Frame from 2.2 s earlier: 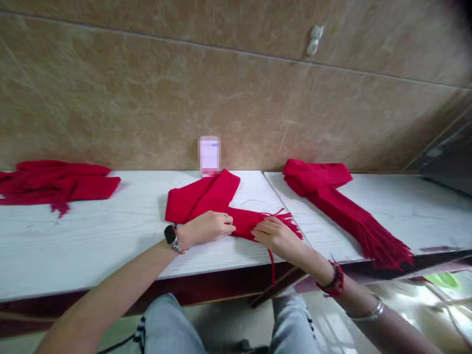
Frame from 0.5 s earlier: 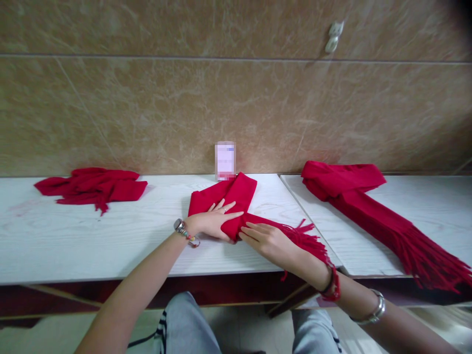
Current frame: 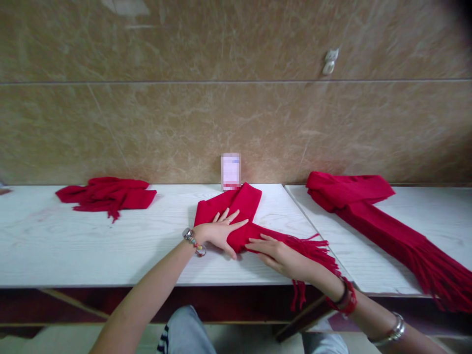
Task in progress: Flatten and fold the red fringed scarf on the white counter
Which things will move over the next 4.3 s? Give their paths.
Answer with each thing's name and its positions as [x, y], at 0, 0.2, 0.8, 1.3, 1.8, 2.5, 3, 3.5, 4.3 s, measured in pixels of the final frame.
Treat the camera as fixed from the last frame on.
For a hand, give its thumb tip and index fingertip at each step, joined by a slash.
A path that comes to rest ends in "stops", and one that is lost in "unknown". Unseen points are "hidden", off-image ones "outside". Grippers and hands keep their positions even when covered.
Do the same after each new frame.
red fringed scarf: [243, 228] [235, 228] [226, 232] [238, 232] [234, 228] [236, 232] [244, 232] [245, 230] [238, 231]
left hand: [234, 261]/[246, 221] [225, 237]/[228, 207] [207, 208]/[203, 198] [208, 206]/[212, 201] [206, 200]/[210, 199] [220, 206]/[217, 211] [237, 231]/[235, 223] [237, 228]/[240, 227] [234, 215]/[227, 211]
right hand: [259, 254]/[243, 247] [251, 253]/[238, 235] [229, 236]/[224, 216] [239, 194]/[239, 182] [251, 194]/[253, 185] [230, 213]/[230, 212] [251, 219]/[242, 216] [251, 215]/[241, 215] [239, 207]/[237, 208]

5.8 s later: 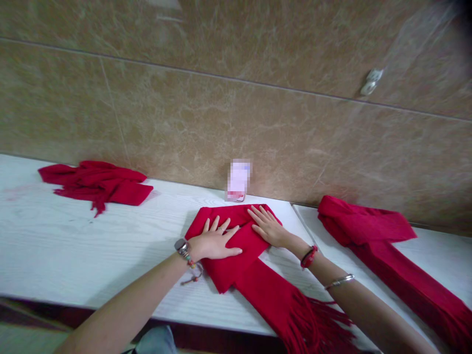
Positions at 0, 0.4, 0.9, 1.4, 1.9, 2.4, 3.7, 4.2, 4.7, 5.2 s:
red fringed scarf: [243, 260] [243, 260] [243, 260] [242, 261] [259, 256] [285, 252] [377, 239] [373, 239] [376, 239] [381, 241]
left hand: [243, 253]/[238, 227] [243, 259]/[247, 241] [232, 231]/[223, 207] [204, 227]/[203, 209] [227, 229]/[220, 206] [247, 241]/[257, 212] [347, 213]/[336, 191] [331, 199]/[333, 194] [340, 202]/[338, 201] [350, 214]/[347, 207]
right hand: [253, 226]/[248, 210] [258, 216]/[252, 206] [250, 215]/[244, 200] [265, 212]/[268, 206] [285, 215]/[284, 214] [329, 211]/[323, 205] [410, 204]/[409, 205] [409, 206]/[403, 205] [415, 222]/[412, 217] [427, 262]/[419, 246]

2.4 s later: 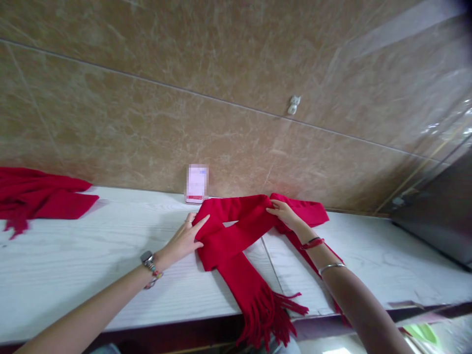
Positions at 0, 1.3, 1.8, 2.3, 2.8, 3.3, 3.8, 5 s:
red fringed scarf: [231, 248] [305, 226] [303, 226] [304, 227] [306, 228] stops
left hand: [200, 243]/[209, 215] [284, 209]/[279, 191] [275, 197]/[277, 193] [279, 200]/[279, 199] [286, 209]/[284, 203] [298, 224]/[303, 213] [294, 229]/[304, 217] [296, 233]/[309, 222]
right hand: [266, 209]/[264, 204] [325, 198]/[325, 199] [325, 199]/[323, 199] [326, 211]/[326, 207] [328, 239]/[326, 228] [331, 250]/[331, 235] [322, 252]/[318, 240] [336, 264]/[318, 253]

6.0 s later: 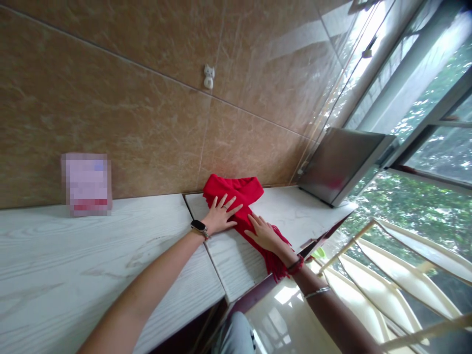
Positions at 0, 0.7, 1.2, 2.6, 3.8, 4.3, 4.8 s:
red fringed scarf: hidden hidden hidden outside [3, 277] [18, 273] [6, 286]
left hand: [236, 224]/[243, 207] [81, 244]/[87, 217] outside unknown

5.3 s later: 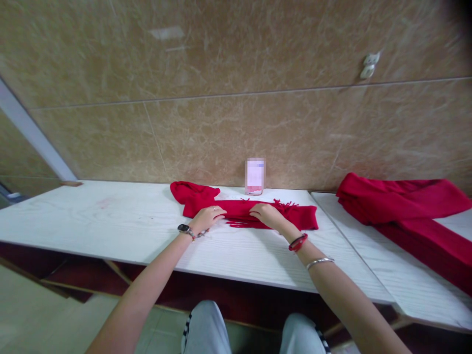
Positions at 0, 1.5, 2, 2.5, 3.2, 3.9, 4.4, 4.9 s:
red fringed scarf: [237, 211] [248, 205] [246, 210] [248, 206] [251, 213] [251, 212] [248, 213] [246, 203]
left hand: [223, 217]/[227, 213] [227, 196]/[234, 189] [241, 210]/[243, 199] [226, 194]/[227, 186] [244, 202]/[248, 200] [242, 203]/[243, 199] [246, 201]/[247, 200] [212, 185]/[212, 184]
right hand: [251, 213]/[248, 215] [277, 190]/[273, 192] [256, 211]/[251, 204] [274, 190]/[271, 195] [265, 197]/[260, 192] [262, 196]/[260, 196] [253, 205]/[251, 206] [290, 186]/[287, 189]

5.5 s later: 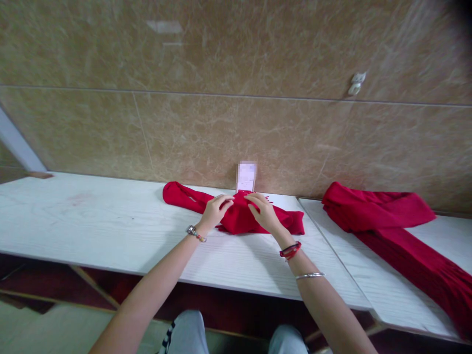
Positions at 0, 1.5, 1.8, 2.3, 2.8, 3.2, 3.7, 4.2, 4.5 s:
red fringed scarf: [239, 215] [242, 214] [255, 205] [260, 206] [249, 235] [248, 236] [235, 236] [232, 232] [232, 232]
left hand: [231, 203]/[234, 200] [218, 197]/[217, 202] [224, 188]/[218, 197] [213, 164]/[209, 170] [203, 204]/[201, 209] [194, 202]/[194, 207] [201, 216]/[205, 217] [195, 227]/[199, 217] [197, 229]/[199, 221]
right hand: [252, 204]/[243, 198] [271, 193]/[270, 196] [308, 169]/[308, 174] [315, 159]/[317, 162] [290, 202]/[293, 202] [309, 196]/[309, 199] [241, 227]/[238, 218] stops

